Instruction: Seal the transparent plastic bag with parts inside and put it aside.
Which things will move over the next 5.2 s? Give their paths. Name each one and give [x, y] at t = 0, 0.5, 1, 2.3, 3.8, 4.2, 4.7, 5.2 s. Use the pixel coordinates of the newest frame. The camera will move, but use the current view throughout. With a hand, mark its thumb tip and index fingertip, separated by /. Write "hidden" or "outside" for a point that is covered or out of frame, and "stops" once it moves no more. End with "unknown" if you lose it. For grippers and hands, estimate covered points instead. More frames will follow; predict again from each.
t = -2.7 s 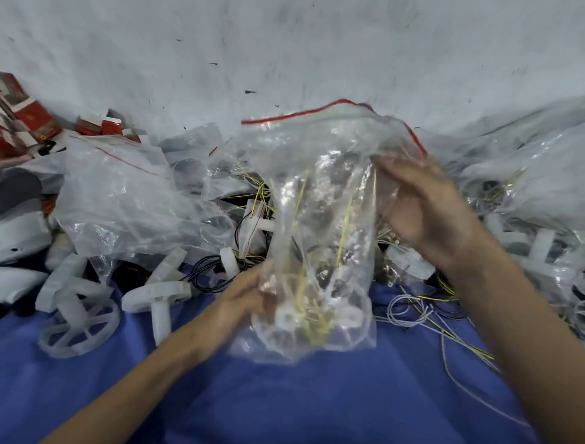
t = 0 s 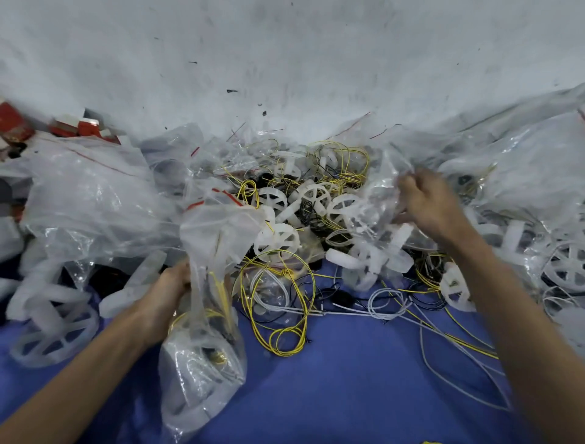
clear zip bag with white wheels and yellow wire: hidden hidden [230, 317] [271, 306] [271, 310] [272, 299] [274, 287] [287, 264]
small clear packet of parts: [382, 190] [338, 224] [364, 205] [394, 145] [288, 285] [291, 256] [283, 256] [291, 243]
right hand: [399, 172]/[394, 184] [334, 230]/[338, 216] [375, 177]/[378, 194] [352, 204]/[350, 195] [330, 253]/[322, 246] [329, 252]/[314, 249] [354, 220]/[355, 229] [354, 191]/[353, 188]

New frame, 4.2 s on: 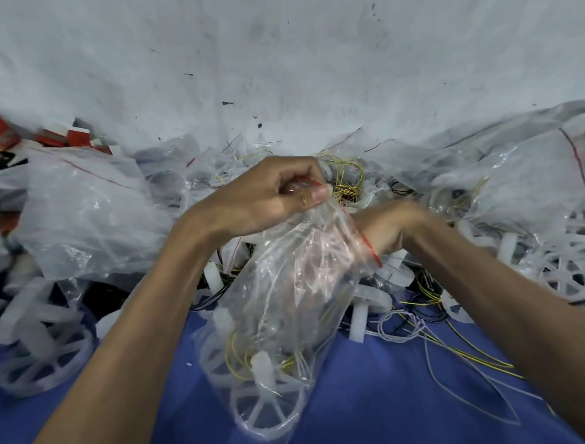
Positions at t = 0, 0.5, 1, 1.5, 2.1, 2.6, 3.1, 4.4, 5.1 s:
clear zip bag with white wheels and yellow wire: [282, 316] [281, 303] [293, 278] [286, 277] [287, 279] [288, 280] [288, 280] [290, 286] [288, 287]
small clear packet of parts: [297, 270] [290, 271] [296, 257] [289, 258] [289, 257] [293, 255] [294, 256] [299, 260] [294, 262]
left hand: [333, 188]/[322, 203] [287, 164]/[291, 184] [271, 180]/[268, 173] [256, 186]/[256, 191] [274, 185]/[270, 185] [293, 186]/[288, 182] [288, 192]/[284, 187] [316, 195]/[313, 193] [306, 194]/[314, 191]
right hand: [335, 267]/[320, 264] [362, 235]/[361, 244] [359, 206]/[357, 202] [344, 195]/[340, 209] [341, 201]/[339, 207] [328, 197]/[328, 198] [342, 199]/[349, 203] [311, 195]/[316, 198] [321, 194]/[316, 193]

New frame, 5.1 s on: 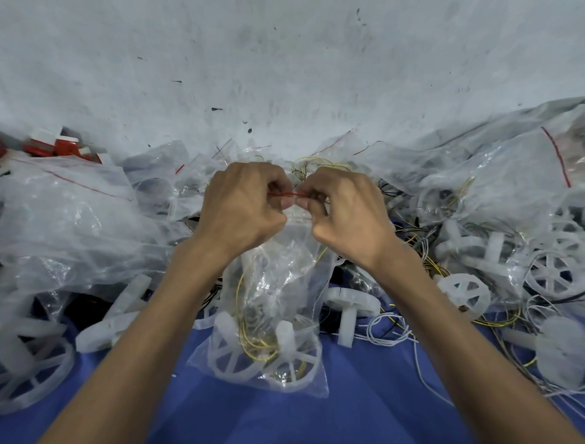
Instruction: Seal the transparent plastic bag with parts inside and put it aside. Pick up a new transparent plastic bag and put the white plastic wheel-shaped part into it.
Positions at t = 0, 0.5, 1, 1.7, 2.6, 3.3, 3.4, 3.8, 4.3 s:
clear zip bag with white wheels and yellow wire: [272, 293] [269, 289] [269, 289] [268, 288] [271, 288] [274, 289] [276, 288] [277, 235] [338, 202]
small clear packet of parts: [279, 267] [276, 268] [272, 268] [269, 269] [272, 269] [277, 269] [279, 269] [268, 214] [325, 190]
left hand: [289, 199]/[296, 195] [271, 192]/[276, 189] [250, 203]/[257, 194] [229, 202]/[231, 195] [257, 198]/[255, 194] [285, 200]/[281, 201] [284, 197]/[282, 198] [249, 143]/[247, 143] [249, 155]/[242, 142]
right hand: [304, 198]/[299, 197] [311, 201]/[307, 197] [325, 209]/[323, 206] [323, 205]/[328, 213] [317, 197]/[317, 204] [304, 198]/[309, 209] [305, 196]/[308, 205] [269, 229]/[278, 214] [344, 175]/[344, 207]

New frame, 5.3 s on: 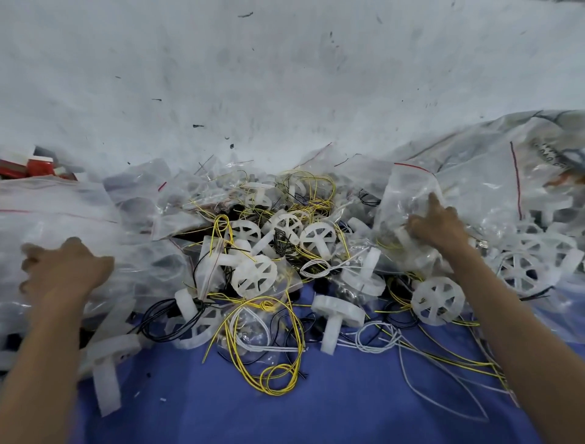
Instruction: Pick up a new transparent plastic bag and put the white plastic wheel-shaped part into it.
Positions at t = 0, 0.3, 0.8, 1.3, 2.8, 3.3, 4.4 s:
clear zip bag with red stripe: [64, 229] [78, 242] [144, 222] [197, 190] [176, 203] [236, 208] [244, 219]
left hand: [107, 264]/[69, 251] [86, 262]/[67, 261] [79, 167]/[93, 172] [110, 123]/[125, 127] [264, 222]/[275, 193] [194, 201]/[225, 163] [205, 221]/[238, 181]
right hand: [413, 220]/[431, 197] [416, 237]/[432, 219] [348, 181]/[348, 177] [267, 206]/[268, 187] [257, 233]/[254, 226] [266, 238]/[265, 243] [353, 337]/[318, 314]

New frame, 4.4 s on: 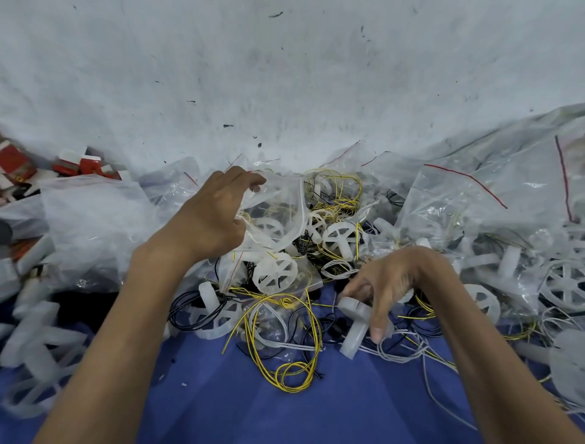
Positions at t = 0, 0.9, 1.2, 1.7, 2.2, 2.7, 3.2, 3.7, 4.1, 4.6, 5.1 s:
clear zip bag with red stripe: [265, 215] [288, 213] [302, 215] [210, 238] [267, 280] [263, 277] [261, 258] [259, 257] [260, 259] [268, 263] [266, 271]
white plastic spoked wheel: [364, 316] [299, 217] [306, 220] [284, 251] [263, 280] [240, 284] [216, 287] [217, 285] [216, 286] [217, 283] [221, 281]
white plastic spoked wheel: [374, 284] [374, 284] [374, 284] [374, 284] [374, 284] [374, 284] [374, 284] [374, 284] [388, 271] [376, 211] [340, 199]
left hand: [228, 216]/[261, 178] [274, 233]/[298, 175] [293, 240]/[308, 174] [315, 257]/[334, 200] [298, 238]/[320, 177] [288, 230]/[298, 189] [244, 260]/[263, 204] [246, 270]/[262, 212] [250, 268]/[264, 212] [266, 245]/[291, 198] [276, 233]/[312, 192]
right hand: [372, 340]/[337, 314] [288, 228]/[298, 198] [276, 227]/[293, 220] [290, 255]/[301, 251] [287, 238]/[288, 244] [273, 252]/[267, 253] [362, 288]/[352, 252] [379, 269]/[360, 236] [373, 259]/[376, 253] [394, 181]/[381, 196] [338, 175]/[330, 189]

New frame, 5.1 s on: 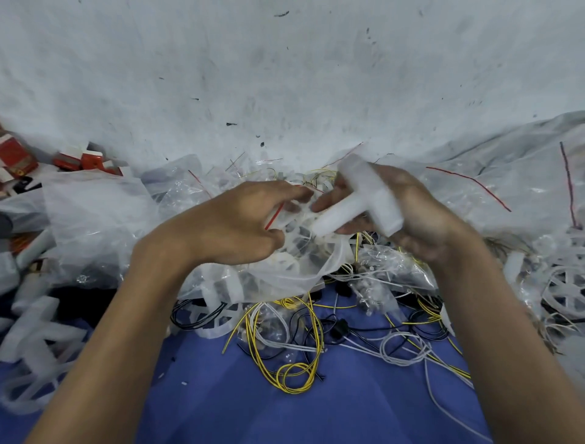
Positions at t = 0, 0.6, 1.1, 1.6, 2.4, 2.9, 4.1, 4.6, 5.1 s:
clear zip bag with red stripe: [270, 270] [259, 265] [258, 249] [255, 242] [256, 220] [227, 197] [243, 253] [269, 247] [273, 342]
white plastic spoked wheel: [224, 279] [223, 279] [223, 274] [223, 268] [229, 261] [182, 256] [205, 274] [247, 279] [293, 425]
white plastic spoked wheel: [367, 195] [312, 236] [282, 229] [271, 245] [260, 245] [203, 243] [245, 261] [264, 260] [282, 374]
left hand: [281, 233]/[317, 192] [270, 213]/[315, 186] [264, 188]/[302, 157] [246, 182]/[287, 155] [243, 162]/[270, 124] [197, 129]/[224, 82] [278, 195]/[280, 165] [241, 296]/[240, 254] [273, 254]/[247, 239]
right hand: [345, 175]/[337, 189] [310, 195]/[307, 206] [293, 215]/[290, 196] [284, 217]/[287, 249] [287, 204]/[288, 199] [266, 225]/[258, 194] [262, 273]/[258, 232] [290, 218]/[284, 243] [300, 272]/[289, 277]

